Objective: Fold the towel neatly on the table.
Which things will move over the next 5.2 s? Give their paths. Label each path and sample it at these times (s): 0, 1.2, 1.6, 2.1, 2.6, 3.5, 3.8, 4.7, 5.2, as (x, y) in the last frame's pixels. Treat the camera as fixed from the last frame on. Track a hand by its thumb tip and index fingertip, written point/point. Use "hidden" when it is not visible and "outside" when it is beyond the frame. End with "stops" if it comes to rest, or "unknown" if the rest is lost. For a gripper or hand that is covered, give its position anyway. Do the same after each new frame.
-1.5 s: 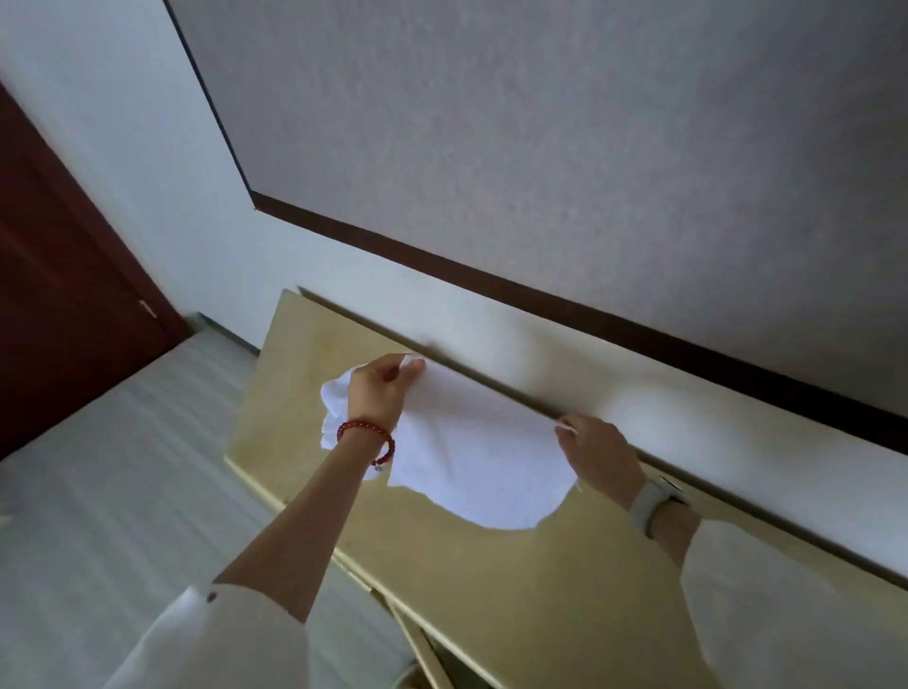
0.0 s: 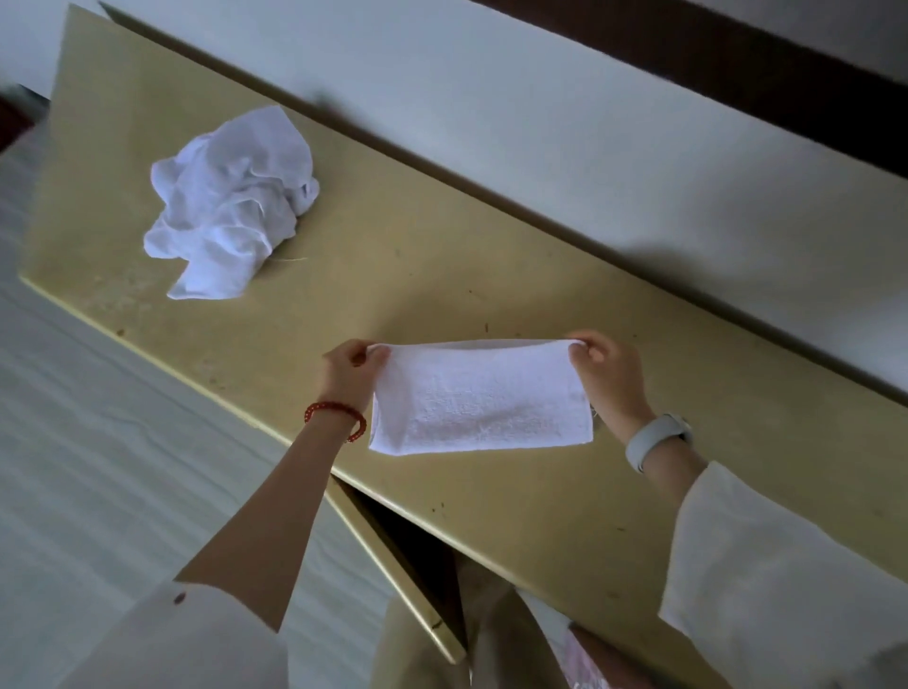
small white towel: (481, 396) (473, 400) (479, 404) (482, 403) (482, 403) (482, 396) (485, 395) (450, 432) (481, 440)
left hand: (380, 351)/(386, 351) (396, 338)/(402, 326) (448, 353)/(448, 352) (444, 337)/(448, 345) (454, 328)/(452, 330) (459, 395)/(454, 358) (436, 395)/(429, 358) (361, 373)/(339, 341) (357, 382)/(349, 361)
right hand: (577, 345)/(560, 341) (534, 346)/(525, 332) (494, 350)/(493, 346) (500, 332)/(499, 337) (501, 342)/(499, 341) (494, 385)/(483, 351) (538, 376)/(532, 346) (481, 410)/(489, 421) (423, 338)/(410, 327)

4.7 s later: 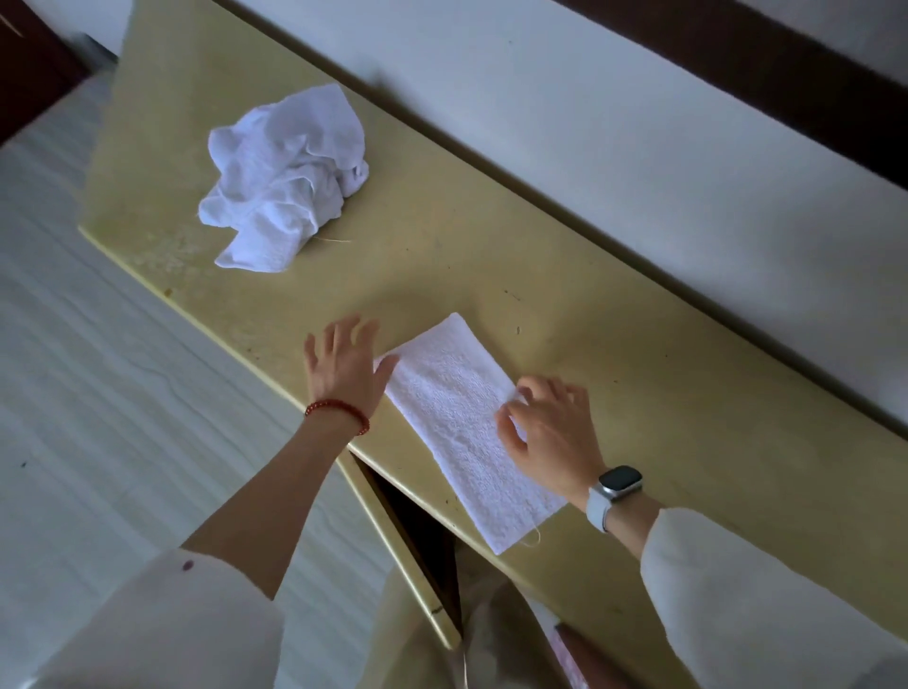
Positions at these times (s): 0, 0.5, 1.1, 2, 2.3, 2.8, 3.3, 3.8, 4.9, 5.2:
small white towel: (468, 426) (487, 435) (479, 433) (476, 428) (475, 425) (452, 390) (445, 390) (433, 360) (446, 379) (441, 380)
left hand: (390, 359)/(372, 325) (386, 367)/(379, 345) (386, 354)/(391, 340) (379, 345)/(377, 349) (379, 346)/(374, 349) (368, 299)/(378, 293) (354, 305)/(353, 303) (359, 309)/(369, 299) (429, 444)/(430, 447) (383, 408)/(389, 401)
right hand: (505, 411)/(511, 422) (454, 332)/(442, 320) (459, 318)/(456, 319) (445, 313)/(450, 322) (439, 309)/(447, 305) (444, 270)/(434, 274) (431, 279)/(426, 271) (456, 286)/(454, 281) (513, 404)/(501, 399) (473, 390)/(458, 369)

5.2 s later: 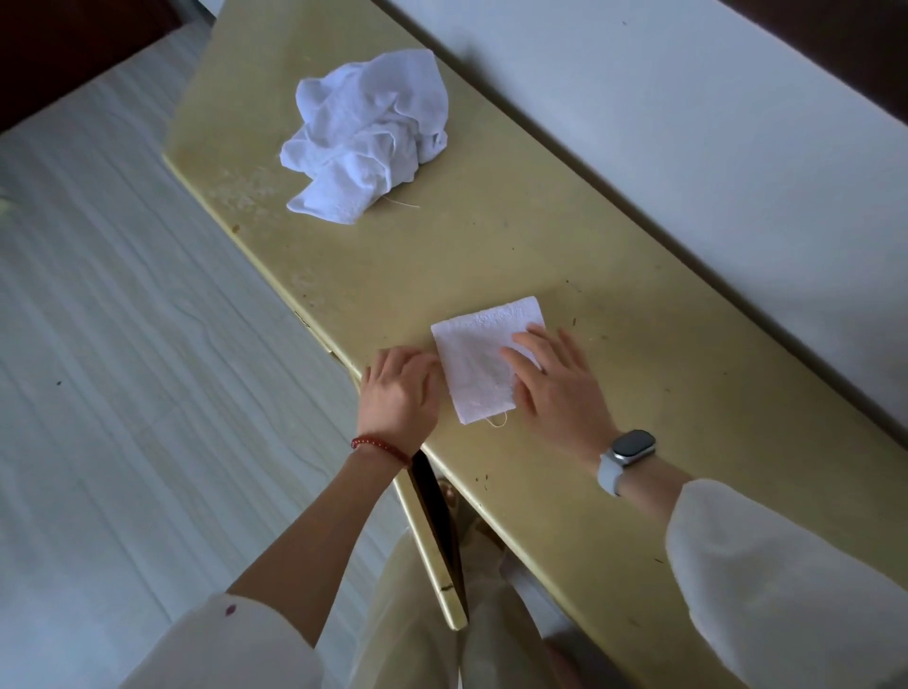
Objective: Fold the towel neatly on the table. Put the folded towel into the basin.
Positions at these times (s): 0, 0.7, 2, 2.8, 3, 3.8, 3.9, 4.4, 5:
small white towel: (491, 357) (495, 357) (499, 366) (454, 240) (339, 245) outside outside outside hidden
left hand: (430, 374)/(434, 370) (412, 345)/(418, 330) (479, 342)/(475, 315) (452, 242)/(458, 231) (338, 239)/(350, 228) outside outside unknown
right hand: (523, 371)/(509, 349) (474, 367)/(476, 324) (555, 358)/(555, 322) (517, 275)/(479, 291) (404, 237)/(395, 225) outside outside outside outside

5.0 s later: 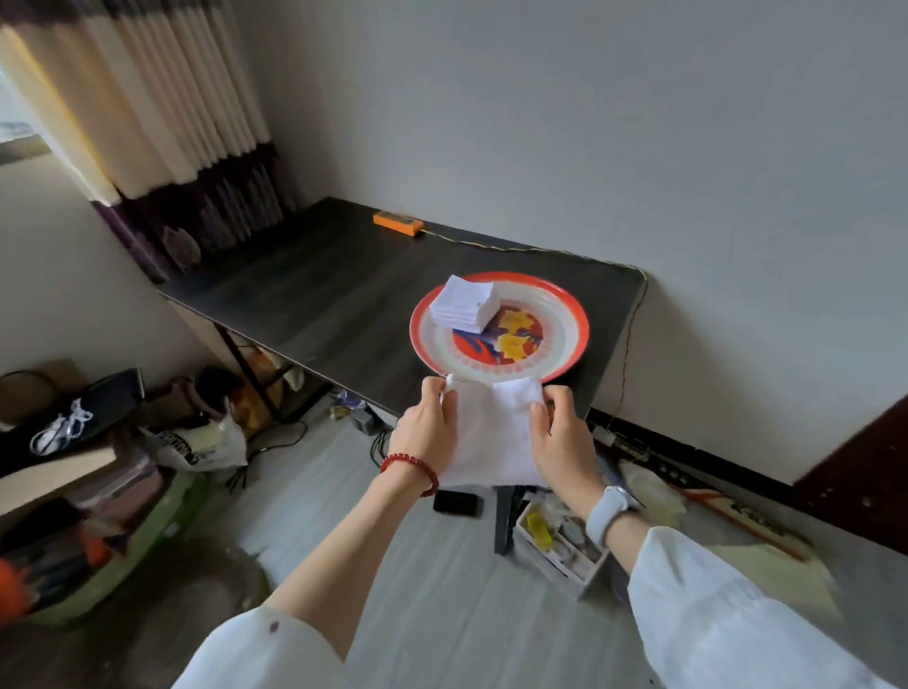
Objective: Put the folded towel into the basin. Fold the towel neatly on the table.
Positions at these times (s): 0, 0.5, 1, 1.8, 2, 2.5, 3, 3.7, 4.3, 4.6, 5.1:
small white towel: (492, 430) (521, 302) (527, 308) (521, 298) (521, 298) hidden hidden hidden hidden hidden hidden
left hand: (445, 391)/(442, 391) (503, 283)/(501, 284) (514, 301)/(509, 292) (571, 281)/(575, 279) (726, 287)/(740, 285) unknown
right hand: (536, 400)/(536, 399) (548, 303)/(551, 304) (547, 320)/(558, 311) (598, 293)/(598, 296) (775, 322)/(776, 323) unknown

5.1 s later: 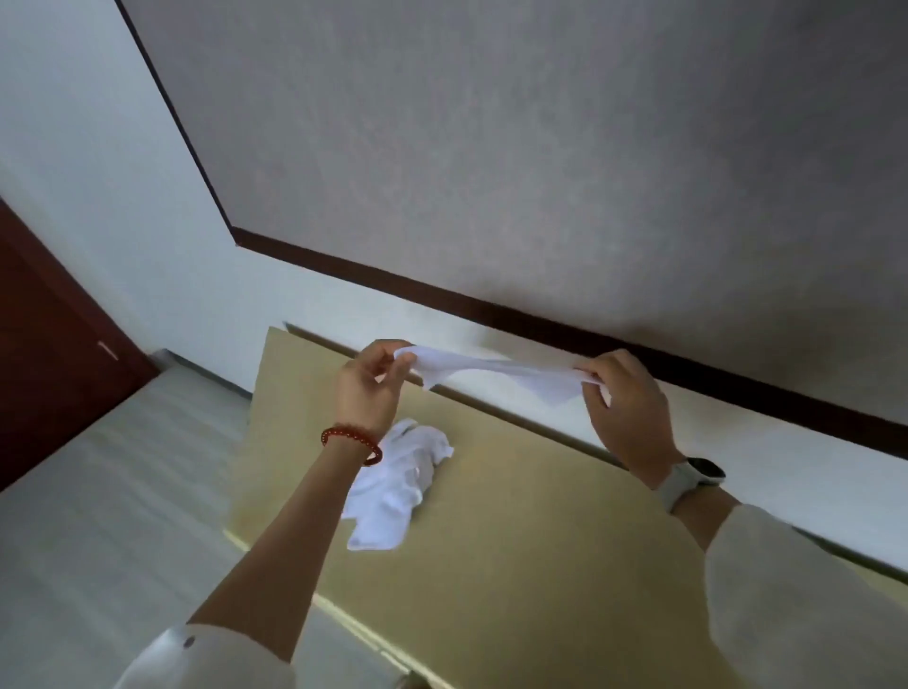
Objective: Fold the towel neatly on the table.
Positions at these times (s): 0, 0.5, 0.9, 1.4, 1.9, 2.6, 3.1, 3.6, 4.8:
small white towel: (497, 374) (608, 642) (604, 616) (597, 608) (594, 604) (592, 606) (572, 616) (575, 636) (568, 593)
left hand: (406, 352)/(412, 354) outside (524, 600)/(528, 617) (519, 555)/(515, 554) (522, 548)/(508, 552) (572, 616)/(557, 573) (514, 589)/(495, 559) (513, 565)/(493, 543) (523, 533)/(524, 528)
right hand: (590, 373)/(577, 368) outside (711, 602)/(698, 600) (681, 557)/(671, 555) (680, 552)/(682, 542) (652, 595)/(642, 563) (670, 633)/(666, 628) (571, 534)/(564, 511) (577, 501)/(580, 503)

